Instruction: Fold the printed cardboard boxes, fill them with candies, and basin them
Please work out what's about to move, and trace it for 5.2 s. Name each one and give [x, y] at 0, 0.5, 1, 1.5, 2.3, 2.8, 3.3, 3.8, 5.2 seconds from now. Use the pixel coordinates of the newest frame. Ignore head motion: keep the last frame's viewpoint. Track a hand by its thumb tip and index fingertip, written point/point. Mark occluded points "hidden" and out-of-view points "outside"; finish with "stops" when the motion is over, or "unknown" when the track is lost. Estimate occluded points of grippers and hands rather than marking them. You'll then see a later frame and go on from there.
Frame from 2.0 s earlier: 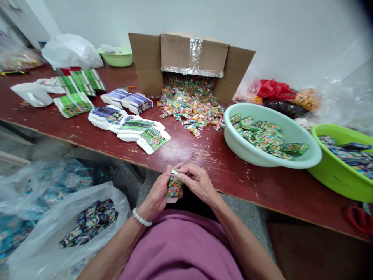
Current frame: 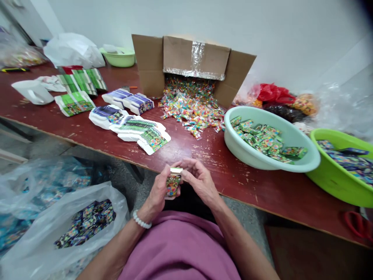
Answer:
green printed candy box: [173, 184] [173, 186] [174, 189] [175, 188] [175, 188] [173, 192] [175, 191] [175, 189] [174, 188]
left hand: [169, 166]/[181, 164] [168, 166]/[180, 165] [168, 167]/[182, 165] [174, 168]/[184, 166] [174, 169]/[185, 167] [175, 172]/[180, 184] [175, 173]/[182, 184] [176, 171]/[180, 164] [180, 186]/[183, 179]
right hand: [182, 173]/[182, 167] [181, 177]/[179, 174] [182, 178]/[179, 175] [180, 176]/[177, 178] [180, 174]/[178, 178] [178, 177]/[177, 180] [178, 176]/[177, 180] [176, 175]/[176, 172] [183, 177]/[178, 175]

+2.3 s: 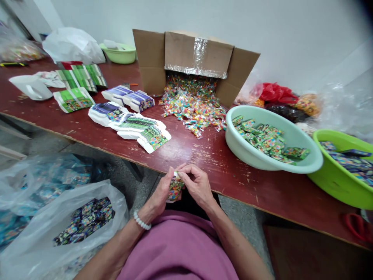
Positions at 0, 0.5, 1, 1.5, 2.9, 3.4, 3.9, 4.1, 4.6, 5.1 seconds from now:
green printed candy box: [175, 187] [173, 191] [175, 191] [175, 188] [174, 187] [170, 191] [170, 192] [170, 191] [179, 175] hidden
left hand: [175, 168]/[185, 166] [175, 171]/[180, 184] [176, 172]/[182, 183] [177, 170]/[180, 163] [180, 186]/[183, 178] [173, 174]/[177, 177] [170, 167]/[183, 170] [170, 167]/[182, 171] [168, 156]/[174, 155] [154, 148]/[146, 143]
right hand: [180, 173]/[178, 177] [179, 176]/[177, 180] [179, 175]/[177, 179] [177, 174]/[176, 171] [183, 176]/[178, 175] [177, 178]/[175, 176] [174, 178]/[175, 180] [175, 176]/[175, 180] [179, 183]/[181, 157] [190, 148]/[197, 132]

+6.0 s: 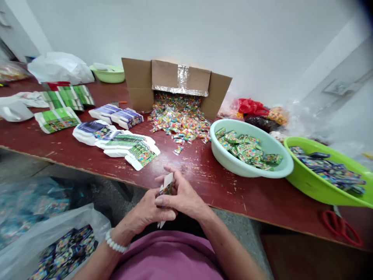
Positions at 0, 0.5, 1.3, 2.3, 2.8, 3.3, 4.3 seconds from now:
green printed candy box: [166, 194] [165, 205] [168, 212] [172, 193] [166, 201] [163, 209] [165, 206]
left hand: [176, 215]/[178, 202] [172, 207]/[179, 204] [178, 232]/[183, 216] [175, 197]/[169, 183] [171, 195]/[164, 185] [170, 197]/[164, 192] [164, 186]/[177, 197]
right hand: [155, 199]/[163, 168] [168, 196]/[170, 184] [176, 212]/[175, 215] [177, 183]/[176, 191] [173, 188]/[171, 182] [170, 191]/[168, 188] [167, 190]/[170, 190]

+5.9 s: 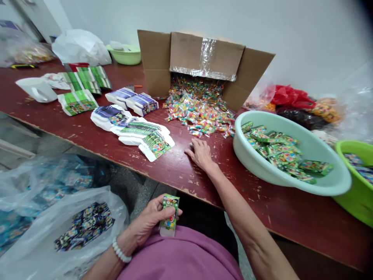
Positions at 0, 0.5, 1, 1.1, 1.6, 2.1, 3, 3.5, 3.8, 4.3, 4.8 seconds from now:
green printed candy box: [169, 213] [149, 213] [167, 211] [167, 211] [166, 209] [166, 211] [164, 210] [282, 137] hidden hidden hidden
green printed candy box: [156, 146] [156, 146] [156, 146] [156, 146] [156, 146] [156, 146] [156, 146] [155, 145] [156, 146] [177, 189] [175, 203]
small clear packet of colorful candies: [188, 162] [179, 182] [174, 195] hidden hidden hidden hidden hidden hidden hidden hidden
left hand: [176, 208]/[174, 204] [154, 221]/[151, 214] [177, 215]/[176, 197] [178, 212]/[176, 194] [167, 186]/[177, 187] [171, 185]/[177, 182] [169, 183]/[177, 179] [156, 156]/[147, 147] [155, 156]/[148, 150] [172, 201]/[184, 192] [184, 211]/[187, 212]
right hand: [189, 149]/[190, 141] [182, 176]/[180, 172] [178, 186]/[174, 184] [178, 187]/[173, 189] [183, 180]/[180, 171] [174, 192]/[170, 190] [160, 222]/[165, 191] [246, 150]/[300, 122] [209, 164]/[216, 150] [181, 176]/[183, 173] [174, 197]/[179, 169]

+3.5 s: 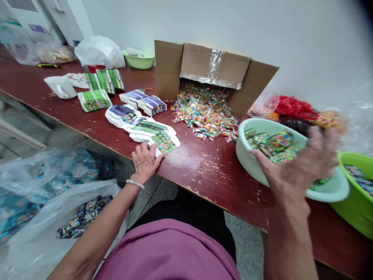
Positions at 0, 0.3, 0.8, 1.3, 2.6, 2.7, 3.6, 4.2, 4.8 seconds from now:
green printed candy box: [163, 143] [163, 144] [183, 181] [182, 191] [179, 197] [178, 193] [177, 195] [172, 188] [170, 184]
left hand: [163, 154]/[155, 145] [162, 153]/[155, 147] [179, 191]/[189, 186] [189, 200]/[191, 203] [183, 184]/[181, 169] [182, 181]/[181, 168] [181, 174]/[188, 170] [175, 167]/[186, 167] [168, 164]/[178, 164]
right hand: [248, 152]/[297, 128] [213, 163]/[220, 149] [188, 170]/[188, 169] [180, 187]/[185, 164] [189, 181]/[186, 181] [189, 179]/[186, 181] [183, 178]/[185, 183] [178, 177]/[179, 179] [176, 175]/[171, 171]

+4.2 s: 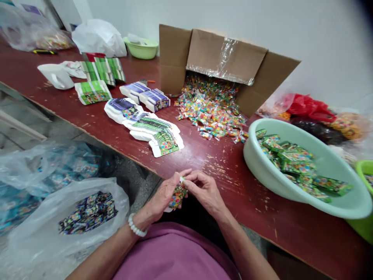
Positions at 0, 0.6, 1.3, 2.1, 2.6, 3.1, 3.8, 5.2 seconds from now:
green printed candy box: [176, 196] [174, 191] [178, 194] [176, 200] [178, 201] [177, 204] [176, 201] [171, 197]
left hand: [180, 172]/[190, 170] [172, 167]/[182, 166] [176, 173]/[187, 171] [181, 181]/[187, 173] [181, 183]/[187, 174] [180, 181]/[191, 177] [178, 183]/[184, 174] [176, 206]/[179, 195]
right hand: [183, 183]/[183, 185] [181, 180]/[175, 175] [182, 177]/[183, 186] [184, 182]/[184, 190] [184, 185]/[186, 194] [181, 190]/[178, 194] [170, 207]/[173, 184] [185, 190]/[177, 190]

